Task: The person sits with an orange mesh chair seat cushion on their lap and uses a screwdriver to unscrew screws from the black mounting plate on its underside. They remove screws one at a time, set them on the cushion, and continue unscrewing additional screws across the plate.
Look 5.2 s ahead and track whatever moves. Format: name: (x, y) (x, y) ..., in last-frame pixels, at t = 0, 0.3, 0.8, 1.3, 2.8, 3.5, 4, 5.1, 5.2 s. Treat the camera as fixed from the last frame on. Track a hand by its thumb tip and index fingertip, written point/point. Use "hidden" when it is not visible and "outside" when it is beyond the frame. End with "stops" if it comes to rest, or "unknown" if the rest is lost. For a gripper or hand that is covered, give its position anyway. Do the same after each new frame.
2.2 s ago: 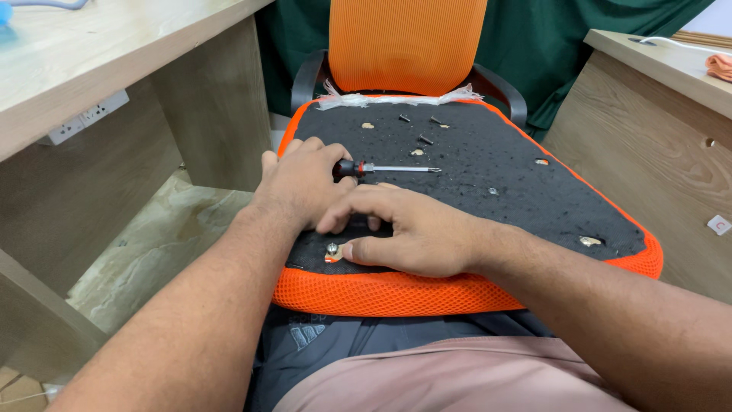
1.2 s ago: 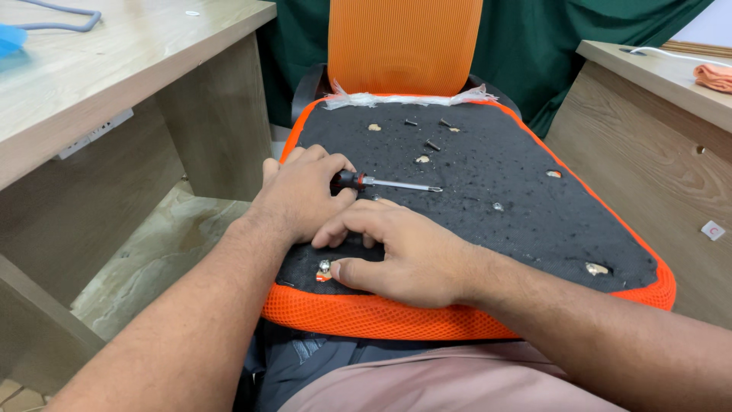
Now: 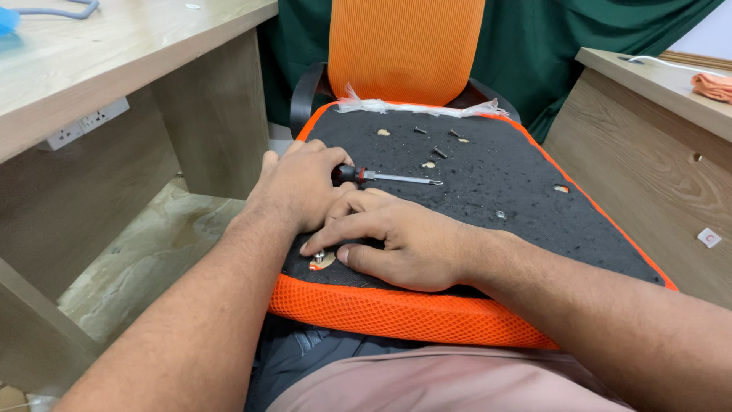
right hand: (349, 262)/(308, 263) (345, 262)/(308, 260) (349, 262)/(310, 248) (350, 264)/(305, 263) (349, 253)/(315, 249) (332, 268)/(320, 250) (336, 261)/(306, 251) (324, 263)/(307, 252) (328, 262)/(309, 247)

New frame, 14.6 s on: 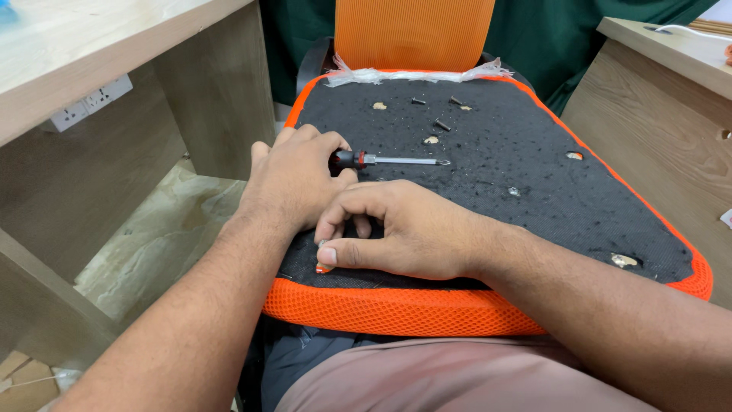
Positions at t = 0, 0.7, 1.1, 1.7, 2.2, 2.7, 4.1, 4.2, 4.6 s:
right hand: (327, 264)/(324, 246) (332, 255)/(318, 244) (337, 250)/(309, 239) (329, 259)/(311, 244) (334, 260)/(312, 239) (324, 259)/(314, 243) (333, 258)/(317, 242) stops

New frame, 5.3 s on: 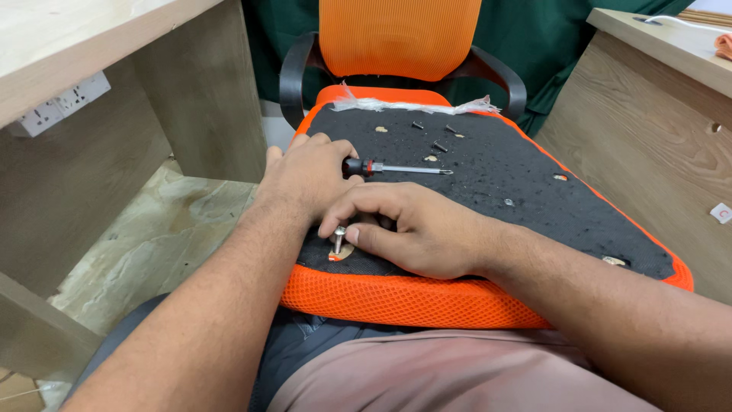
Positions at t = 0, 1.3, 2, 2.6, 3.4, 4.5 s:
black and red screwdriver: (369, 167) (370, 169) (370, 168) (374, 165) (376, 178) (403, 132)
silver screw: (339, 238) (338, 240) (338, 232) (418, 148) hidden (382, 147)
left hand: (357, 182)/(351, 160) (360, 186)/(352, 162) (361, 190)/(353, 160) (361, 180)/(358, 160) (401, 195)/(388, 180) (380, 159)/(378, 155)
right hand: (341, 246)/(321, 231) (339, 234)/(320, 233) (343, 246)/(330, 225) (420, 130)/(411, 136) (396, 177)/(405, 174) (422, 142)/(418, 158)

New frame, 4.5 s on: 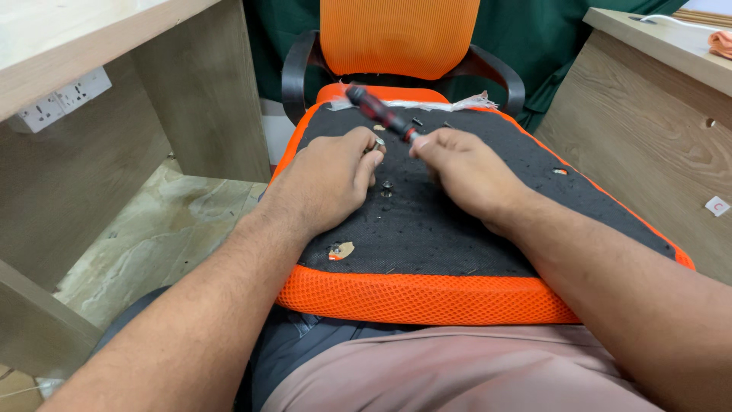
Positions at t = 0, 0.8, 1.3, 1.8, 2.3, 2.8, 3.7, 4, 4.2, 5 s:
black and red screwdriver: (400, 128) (428, 99) (403, 92) (389, 94) (410, 98) (415, 95) (400, 95) (410, 102) (401, 93) (427, 80)
left hand: (377, 156)/(375, 152) (396, 197)/(385, 189) (396, 196)/(379, 190) (396, 202)/(374, 197) (397, 203)/(374, 196) (395, 200)/(375, 192) (394, 200)/(374, 187) (393, 201)/(375, 192) (393, 201)/(373, 194) (398, 196)/(388, 193)
right hand: (419, 139)/(415, 155) (410, 129)/(406, 121) (396, 130)/(385, 134) (386, 146)/(383, 135) (395, 150)/(397, 137) (395, 150)/(390, 139) (393, 149)/(382, 139) (392, 152)/(389, 140) (394, 147)/(383, 133) (409, 129)/(399, 118)

